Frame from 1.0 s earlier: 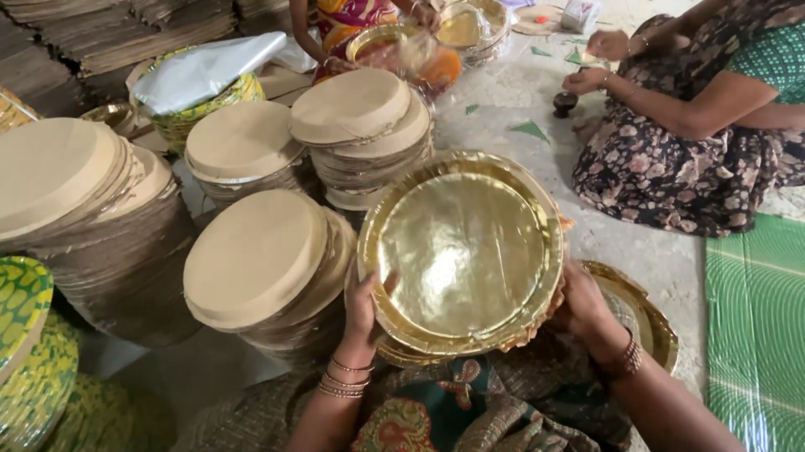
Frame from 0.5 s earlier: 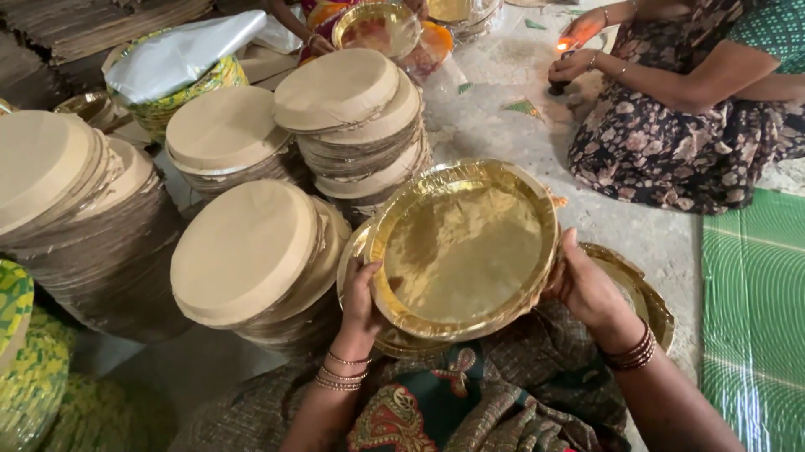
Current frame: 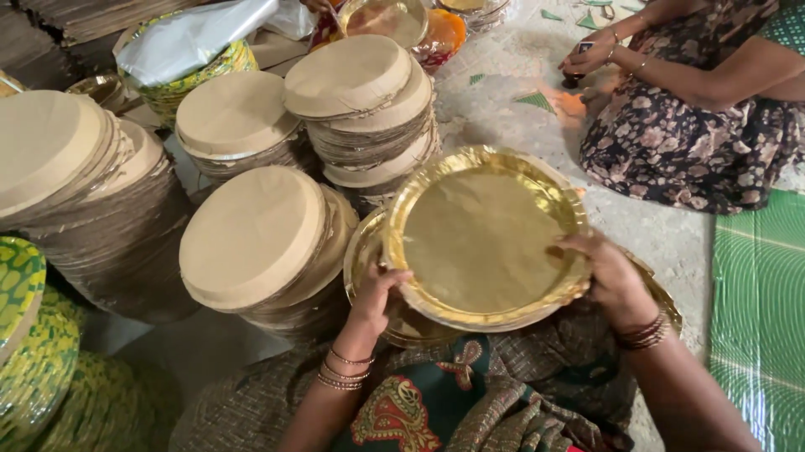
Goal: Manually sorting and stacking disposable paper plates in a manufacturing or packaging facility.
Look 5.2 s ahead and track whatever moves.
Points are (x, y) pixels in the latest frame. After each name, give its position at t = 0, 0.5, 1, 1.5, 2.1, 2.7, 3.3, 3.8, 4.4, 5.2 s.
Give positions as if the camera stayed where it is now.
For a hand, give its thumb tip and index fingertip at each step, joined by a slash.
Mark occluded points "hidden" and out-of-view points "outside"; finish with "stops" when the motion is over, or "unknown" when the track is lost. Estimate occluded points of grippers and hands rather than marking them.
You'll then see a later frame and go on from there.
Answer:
stack of gold foil paper plates: (485, 239) (580, 190) (496, 156) stops
stack of gold foil paper plates: (413, 284) (431, 282) (429, 287) (455, 248) (412, 264) (403, 272) (407, 285) (407, 287) (411, 278) (485, 286)
left hand: (405, 274)/(383, 235) (358, 299)/(357, 286) (376, 324)/(372, 315) (376, 284)/(388, 279) (376, 285)/(392, 271) (358, 272)/(386, 259) (356, 269)/(371, 253) (356, 264)/(369, 247) (365, 267)/(380, 257) (346, 289)/(342, 285)
right hand: (570, 235)/(558, 225) (622, 204)/(619, 204) (502, 203)/(499, 211) (529, 169)/(508, 174) (458, 272)/(456, 207) (464, 290)/(452, 222) (456, 302)/(471, 289) (470, 297)/(459, 285) (452, 320)/(447, 270) (558, 271)/(565, 240)

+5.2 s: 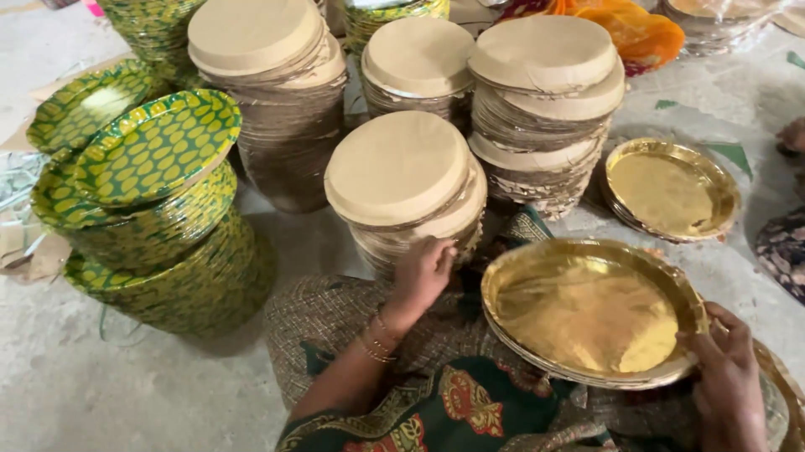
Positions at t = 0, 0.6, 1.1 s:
left hand: (457, 253)/(453, 249) (407, 226)/(407, 226) (402, 195)/(394, 181)
right hand: (685, 335)/(709, 308) (682, 343)/(700, 317) (672, 340)/(692, 313)

